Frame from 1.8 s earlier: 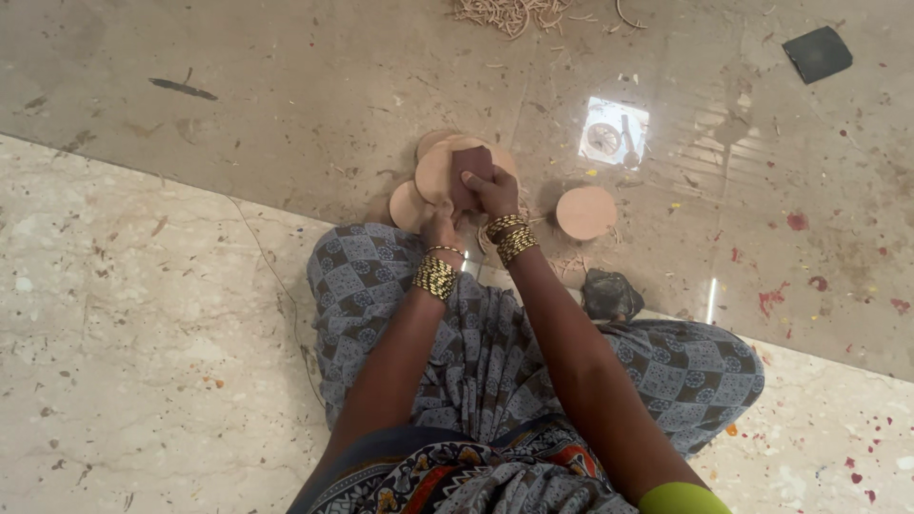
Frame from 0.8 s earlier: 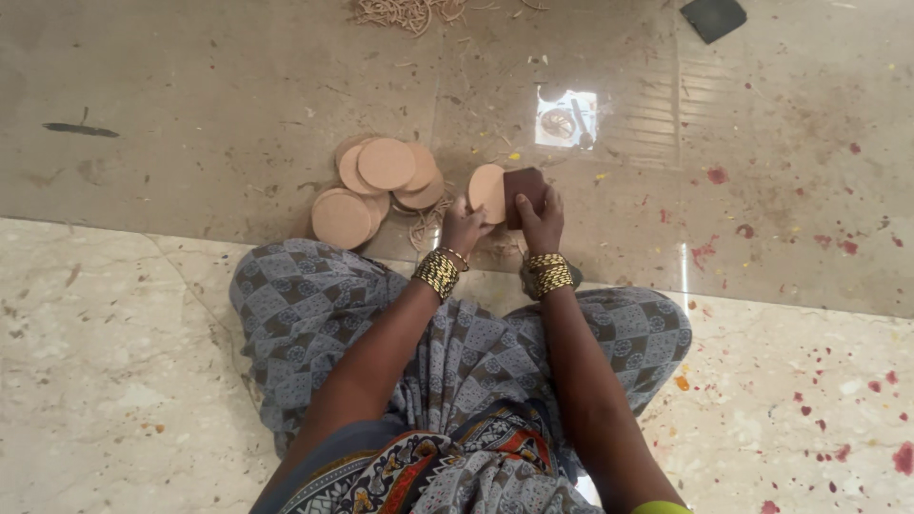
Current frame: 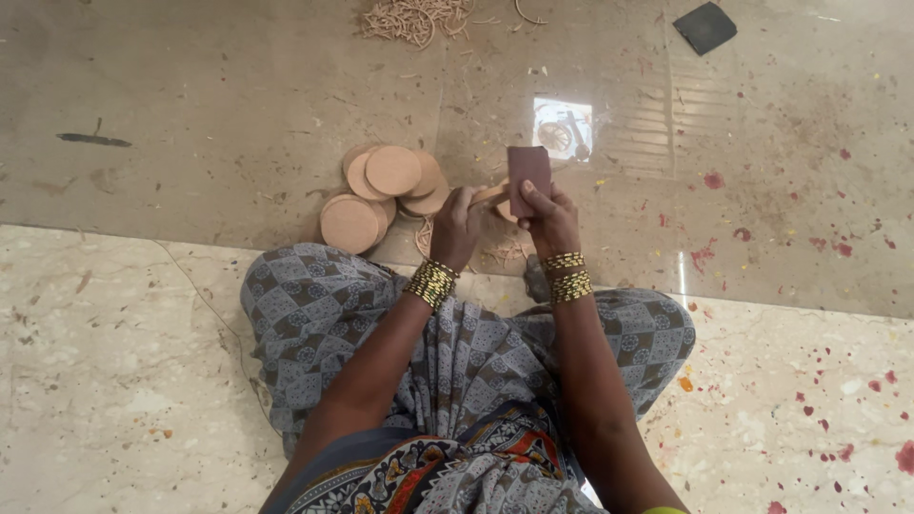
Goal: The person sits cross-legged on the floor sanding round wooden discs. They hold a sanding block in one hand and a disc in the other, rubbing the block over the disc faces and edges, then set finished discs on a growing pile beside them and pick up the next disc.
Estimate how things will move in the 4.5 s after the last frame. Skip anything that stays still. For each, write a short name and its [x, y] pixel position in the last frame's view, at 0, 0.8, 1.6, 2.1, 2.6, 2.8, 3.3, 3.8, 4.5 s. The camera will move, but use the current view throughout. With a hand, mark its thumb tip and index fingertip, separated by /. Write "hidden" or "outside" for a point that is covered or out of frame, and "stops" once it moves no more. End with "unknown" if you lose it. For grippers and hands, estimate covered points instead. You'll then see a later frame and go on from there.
maroon sandpaper block: [528, 178] [533, 165] [556, 162] [518, 166] [544, 166] [535, 157] [511, 115] [517, 125] [518, 124]
plain round wooden disc: [491, 194] [493, 192] [496, 184] [489, 197] [493, 183] [487, 180] [472, 164] stops
left hand: [479, 202]/[481, 189] [485, 195]/[481, 183] [482, 182]/[479, 171] [497, 194]/[484, 190] [485, 181]/[479, 173] [475, 177]/[473, 164] [465, 156]/[462, 146] [458, 154]/[455, 159] [469, 160]/[461, 160]
right hand: [532, 180]/[528, 177] [530, 168]/[526, 170] [551, 173]/[545, 170] [516, 176]/[521, 172] [547, 174]/[543, 174] [538, 160]/[534, 165] [516, 118]/[518, 118] [519, 122]/[519, 128] [516, 117]/[522, 124]

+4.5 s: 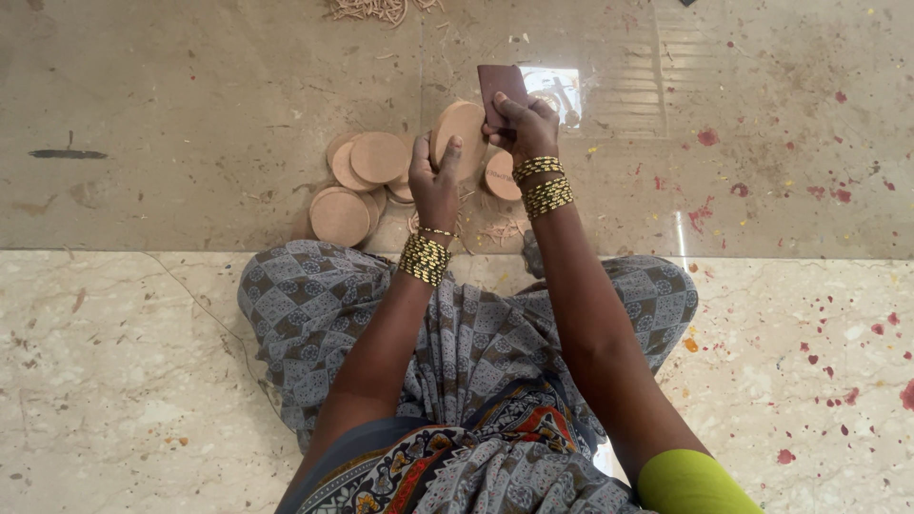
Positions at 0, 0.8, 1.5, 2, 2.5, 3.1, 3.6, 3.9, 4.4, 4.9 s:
maroon sandpaper block: [503, 97] [519, 143] [491, 148] [485, 154] [479, 152] [497, 151] [504, 176] [523, 168] [499, 184] [433, 205]
plain round wooden disc: [458, 140] [461, 149] [464, 164] [456, 175] [460, 177] [458, 173] [472, 182] [477, 183] [457, 184] [402, 211]
left hand: [455, 140]/[447, 140] [452, 142]/[450, 145] [451, 148]/[465, 141] [411, 142]/[470, 135] [418, 138]/[473, 124] [434, 146]/[471, 131] [481, 180]/[487, 156] [490, 188]/[488, 159] [462, 175]/[460, 168] [384, 197]/[374, 211]
right hand: [500, 90]/[507, 96] [506, 152]/[520, 146] [487, 157]/[499, 146] [488, 164]/[513, 123] [476, 161]/[479, 121] [480, 170]/[501, 128] [507, 169]/[510, 153] [527, 153]/[513, 150] [502, 175]/[494, 168] [418, 189]/[426, 179]

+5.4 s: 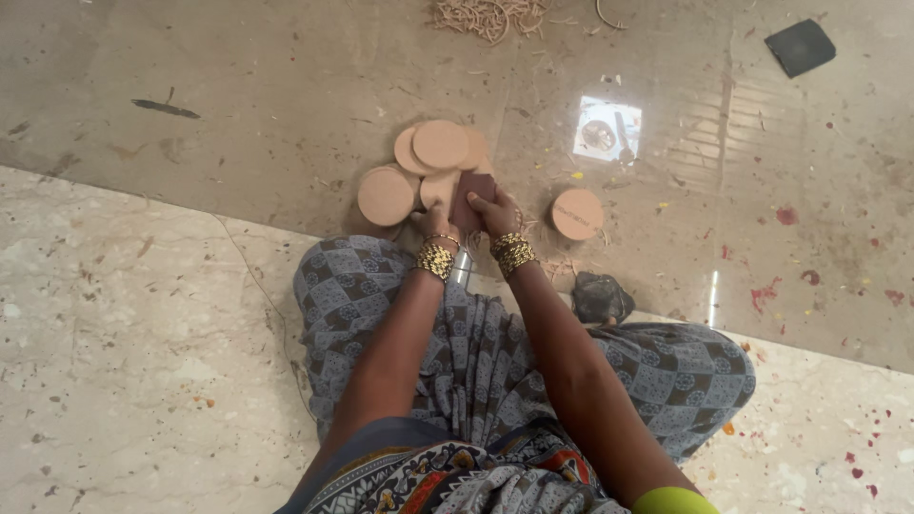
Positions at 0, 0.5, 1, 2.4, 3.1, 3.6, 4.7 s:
maroon sandpaper block: [473, 200] [593, 212] [548, 227] [574, 195] [572, 199] [566, 188] [579, 130]
wooden disc with printed mark: [577, 213] [574, 212] [541, 214] [548, 206] [548, 206] [539, 208] [557, 176]
left hand: [434, 183]/[414, 194] [540, 197]/[531, 197] [524, 201]/[514, 205] [513, 166]/[553, 159] [506, 170]/[549, 160] [531, 172]/[560, 179] [549, 176]/[549, 152]
right hand: [463, 183]/[466, 171] [585, 195]/[599, 196] [545, 216]/[547, 211] [567, 199]/[601, 168] [566, 200]/[603, 170] [570, 182]/[597, 159] [594, 122]/[587, 116]

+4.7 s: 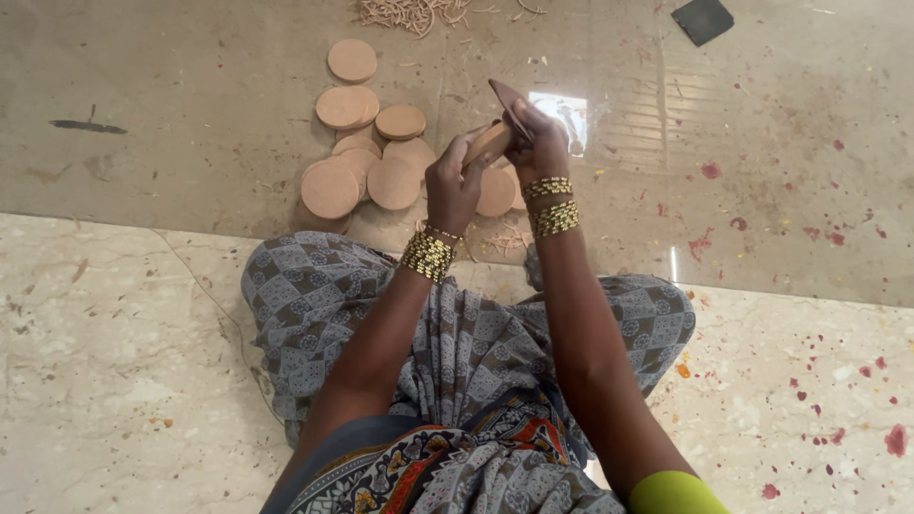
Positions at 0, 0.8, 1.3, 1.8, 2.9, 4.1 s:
maroon sandpaper block: [511, 110] [516, 127] [520, 145] [494, 154] [478, 167] [475, 171]
wooden disc with printed mark: [488, 146] [482, 163] [478, 150] [473, 173] [467, 171] [466, 168]
left hand: [486, 152]/[483, 129] [495, 166]/[486, 155] [470, 145]/[467, 129] [448, 142]/[497, 145] [417, 139]/[475, 131] [421, 139]/[475, 128]
right hand: [523, 101]/[517, 96] [518, 130]/[533, 105] [527, 149]/[516, 142] [499, 154]/[513, 117] [463, 193]/[463, 164] [473, 191]/[472, 164]

